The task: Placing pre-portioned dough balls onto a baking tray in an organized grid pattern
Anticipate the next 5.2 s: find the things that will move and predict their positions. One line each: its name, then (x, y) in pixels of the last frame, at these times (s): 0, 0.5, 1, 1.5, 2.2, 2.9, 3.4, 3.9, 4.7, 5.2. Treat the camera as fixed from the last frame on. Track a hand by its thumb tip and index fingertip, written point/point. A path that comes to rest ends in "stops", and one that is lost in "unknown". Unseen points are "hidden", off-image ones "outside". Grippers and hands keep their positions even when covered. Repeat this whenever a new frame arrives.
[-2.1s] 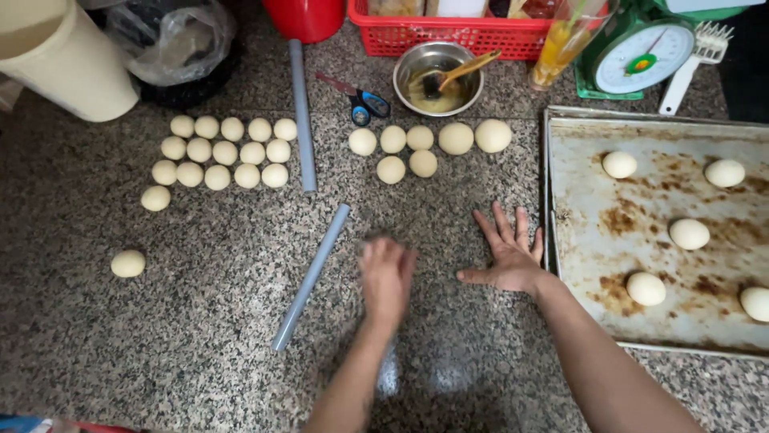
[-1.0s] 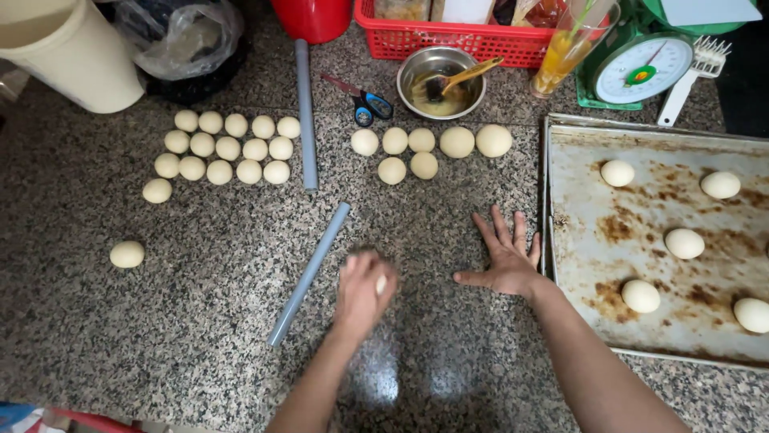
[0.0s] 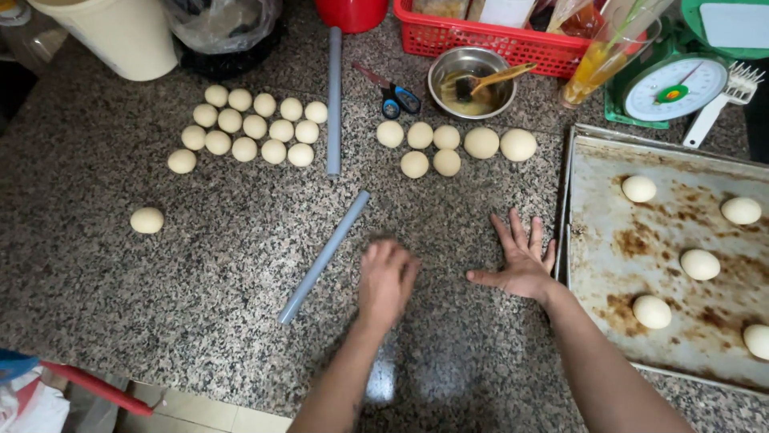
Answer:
pale round dough ball: hidden hidden hidden (384, 297) (385, 287) (385, 276) hidden hidden (366, 325) (351, 331)
left hand: (420, 262)/(408, 270) (431, 292)/(416, 292) (422, 304)/(411, 308) (400, 293)/(390, 293) (425, 296)/(412, 302) (405, 265)/(393, 275) (417, 283)/(405, 289) (405, 314)/(395, 309) (389, 321)/(376, 313) (371, 354)/(352, 304)

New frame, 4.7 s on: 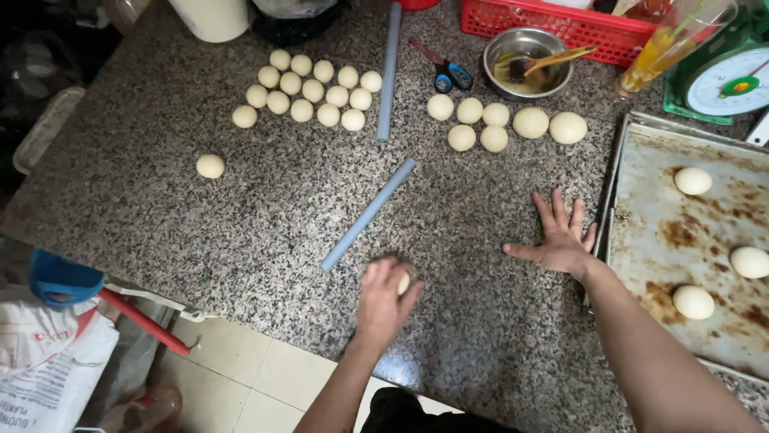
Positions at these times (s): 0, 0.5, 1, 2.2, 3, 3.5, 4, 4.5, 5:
pale round dough ball: (401, 283) (387, 286) (388, 285) (687, 260) outside outside outside hidden hidden
pale round dough ball: (210, 166) (210, 166) (210, 166) (210, 166) (210, 166) (210, 166) (210, 166) (210, 166) (229, 168)
left hand: (423, 281)/(412, 274) (404, 309)/(390, 261) (404, 307)/(395, 257) (688, 278)/(705, 227) outside outside (423, 214)/(415, 194) (245, 192)/(223, 181) (248, 169)/(230, 163)
right hand: (500, 249)/(534, 193) (502, 250)/(535, 206) (504, 259)/(531, 223) outside outside outside (711, 285)/(759, 259) (459, 233)/(483, 188) (458, 234)/(475, 175)

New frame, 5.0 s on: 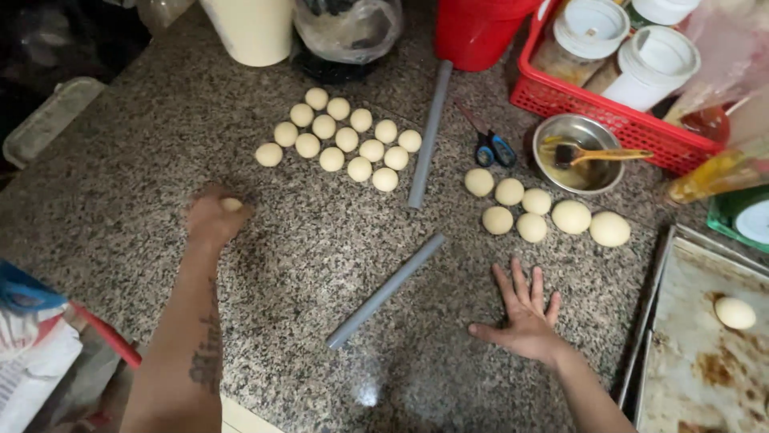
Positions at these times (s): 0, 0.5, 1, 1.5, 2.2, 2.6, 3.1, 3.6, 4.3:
pale round dough ball: (229, 206) (315, 229) (481, 331) (469, 331) (454, 332) (459, 338) (454, 317) (452, 325) (449, 338)
left hand: (250, 208)/(232, 197) (324, 241)/(314, 206) (490, 304)/(485, 290) (492, 297)/(472, 302) (467, 328)/(454, 328) (477, 332)/(464, 331) (465, 311)/(455, 313) (478, 296)/(465, 302) (464, 334)/(450, 331)
right hand: (468, 330)/(494, 264) (505, 347)/(530, 296) (521, 349)/(550, 301) (523, 349)/(551, 302) (516, 350)/(546, 302) stops

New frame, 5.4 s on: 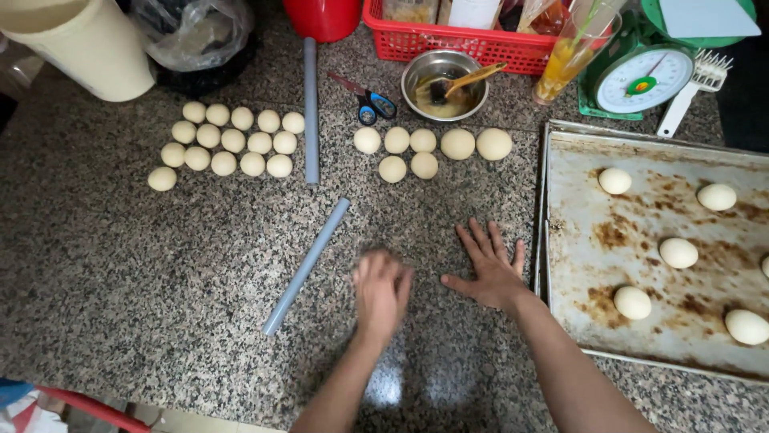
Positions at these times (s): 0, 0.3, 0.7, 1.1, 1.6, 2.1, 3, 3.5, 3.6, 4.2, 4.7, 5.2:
pale round dough ball: (375, 267) (376, 261) (379, 262) (367, 259) hidden hidden hidden (380, 320) (369, 287) (370, 307) (372, 325) (367, 319)
left hand: (414, 270)/(402, 281) (393, 252)/(385, 258) (400, 259)/(388, 265) (384, 249)/(375, 254) (389, 249)/(382, 256) (413, 280)/(401, 283) (412, 303)/(399, 303) (401, 314)/(394, 309) (390, 282)/(379, 282) (407, 301)/(394, 305) (392, 320)/(384, 309) (383, 310)/(373, 302)

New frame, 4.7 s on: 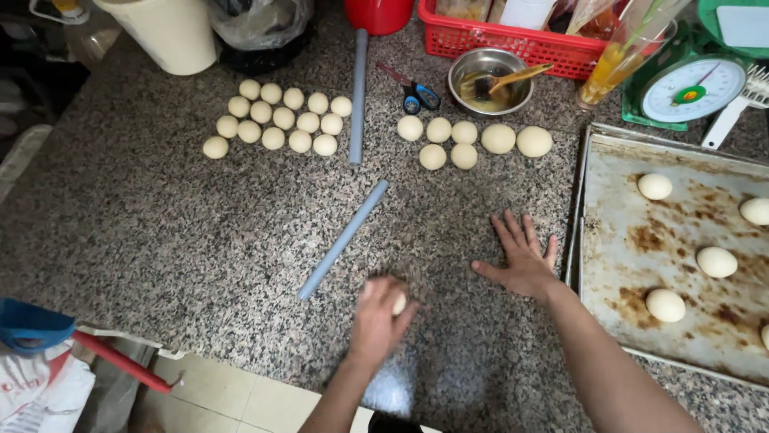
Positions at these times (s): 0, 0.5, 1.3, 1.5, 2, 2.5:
pale round dough ball: (398, 303) (393, 297) (377, 318) (378, 320) (378, 317) (756, 331)
left hand: (418, 300)/(411, 289) (410, 290)/(401, 282) (386, 345)/(379, 292) (387, 340)/(393, 292) (384, 333)/(389, 296) (756, 352)/outside
right hand: (471, 264)/(492, 216) (469, 262)/(491, 215) (466, 256)/(491, 211) (466, 258)/(491, 211) (639, 289)/(639, 272) outside

